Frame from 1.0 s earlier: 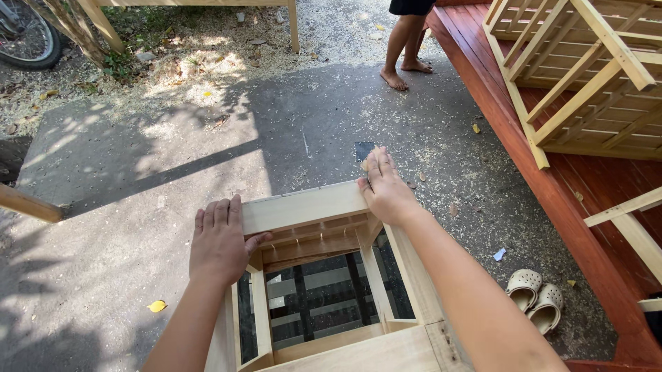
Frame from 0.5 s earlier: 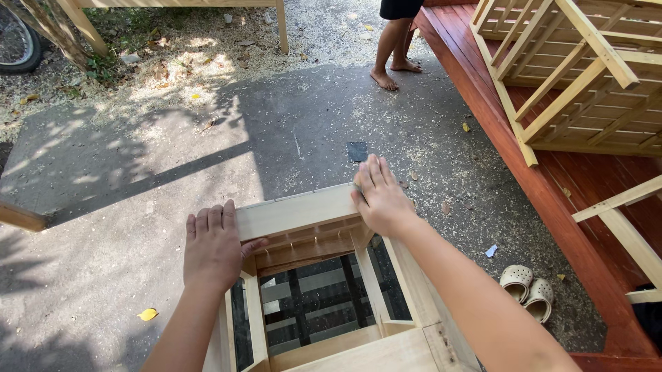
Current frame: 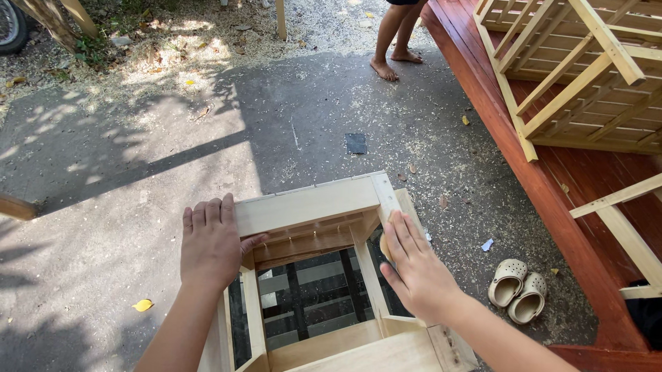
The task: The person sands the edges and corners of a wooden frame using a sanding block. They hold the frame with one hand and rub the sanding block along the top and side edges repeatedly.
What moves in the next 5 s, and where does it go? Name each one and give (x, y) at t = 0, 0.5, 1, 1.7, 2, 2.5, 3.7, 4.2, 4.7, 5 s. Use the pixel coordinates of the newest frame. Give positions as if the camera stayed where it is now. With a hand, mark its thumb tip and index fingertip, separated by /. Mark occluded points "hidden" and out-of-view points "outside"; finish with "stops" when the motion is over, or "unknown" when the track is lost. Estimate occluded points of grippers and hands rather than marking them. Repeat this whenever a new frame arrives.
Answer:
tan sandpaper sanding pad: (401, 244) (405, 244) (379, 178) (395, 199) (393, 221) (404, 246) (403, 217) (377, 162) (380, 193) (383, 186)
left hand: (270, 239)/(224, 194) (270, 226)/(230, 192) stops
right hand: (384, 266)/(391, 223) (388, 273)/(392, 229) (356, 192)/(366, 160) (361, 214)/(369, 177) (379, 244)/(385, 203) (391, 275)/(395, 231) (375, 243)/(380, 202) (355, 168)/(372, 141) (365, 211)/(374, 172) (365, 206)/(371, 171)

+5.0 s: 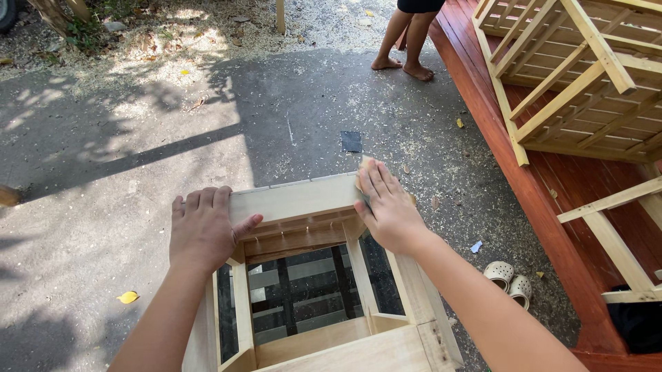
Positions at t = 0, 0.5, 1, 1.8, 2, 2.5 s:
tan sandpaper sanding pad: (376, 184) (342, 182) (289, 192) (380, 165) (382, 191) (370, 160)
left hand: (264, 217)/(225, 187) (261, 210)/(227, 186) (242, 198)/(226, 188) stops
right hand: (358, 203)/(365, 169) (308, 209)/(306, 170) (278, 226)/(268, 186) (358, 175)/(369, 145) (362, 211)/(370, 174) (348, 165)/(362, 139)

